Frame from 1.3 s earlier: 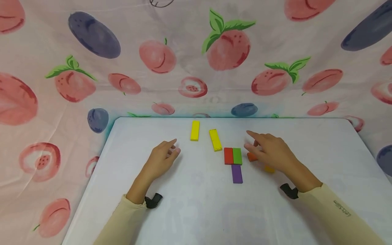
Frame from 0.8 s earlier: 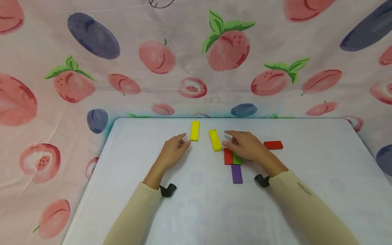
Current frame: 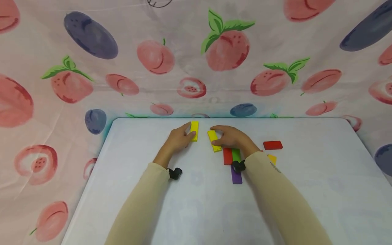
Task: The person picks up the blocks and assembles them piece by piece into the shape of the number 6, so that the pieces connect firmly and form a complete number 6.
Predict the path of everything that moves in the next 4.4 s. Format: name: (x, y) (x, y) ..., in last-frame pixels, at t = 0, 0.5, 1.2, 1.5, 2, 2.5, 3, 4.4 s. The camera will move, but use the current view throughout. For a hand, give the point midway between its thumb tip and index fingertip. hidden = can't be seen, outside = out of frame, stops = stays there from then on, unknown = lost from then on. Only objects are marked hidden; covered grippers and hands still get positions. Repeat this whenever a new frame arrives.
long yellow block: (194, 131) (195, 130) (191, 138) (191, 143) (190, 155) (189, 156) (189, 156) (186, 160)
long yellow block: (214, 141) (216, 142) (216, 145) (217, 146) (216, 147) (215, 148) (212, 139) (197, 137)
left hand: (195, 128) (198, 128) (196, 137) (193, 136) (191, 148) (190, 149) (190, 149) (187, 153)
right hand: (212, 136) (216, 138) (218, 141) (219, 142) (218, 144) (218, 143) (213, 133) (201, 133)

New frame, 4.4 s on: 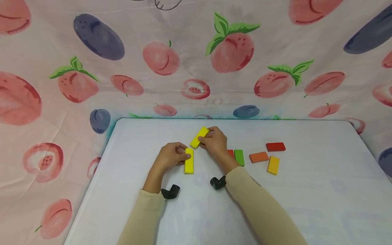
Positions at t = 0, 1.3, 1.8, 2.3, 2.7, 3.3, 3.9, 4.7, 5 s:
right hand: (203, 133) (203, 135) (202, 134) (202, 134) (202, 133) (203, 133) (203, 133) (215, 136) (225, 142)

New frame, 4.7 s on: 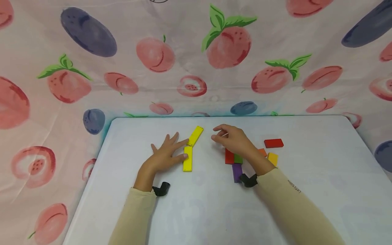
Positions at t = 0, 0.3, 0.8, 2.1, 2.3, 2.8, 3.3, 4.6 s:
red block: (229, 157) (229, 157) (229, 157) (229, 155) (229, 155) (230, 156) (228, 153) (213, 166)
right hand: (213, 134) (224, 140) (232, 145) (231, 153) (230, 153) (233, 154) (230, 151) (210, 159)

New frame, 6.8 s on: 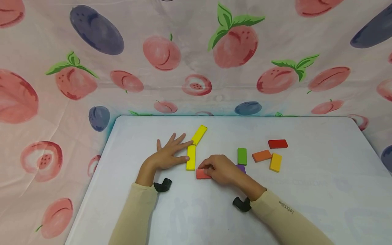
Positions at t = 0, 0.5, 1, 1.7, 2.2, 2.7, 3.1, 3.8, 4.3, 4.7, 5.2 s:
right hand: (203, 170) (204, 170) (207, 170) (208, 169) (209, 170) (210, 170) (210, 169) (211, 168) (211, 169) (211, 168) (215, 159)

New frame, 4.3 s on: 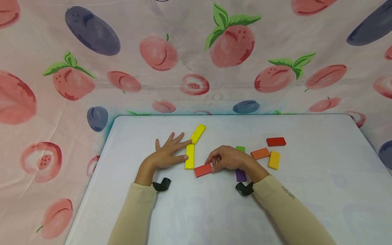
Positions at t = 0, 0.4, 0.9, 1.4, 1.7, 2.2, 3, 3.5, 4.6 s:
purple block: (241, 175) (241, 175) (241, 175) (241, 175) (241, 175) (240, 172) (239, 174) (240, 174) (231, 176)
right hand: (210, 168) (209, 168) (213, 159) (229, 157) (235, 163) (239, 170) (238, 171) (238, 172) (229, 171)

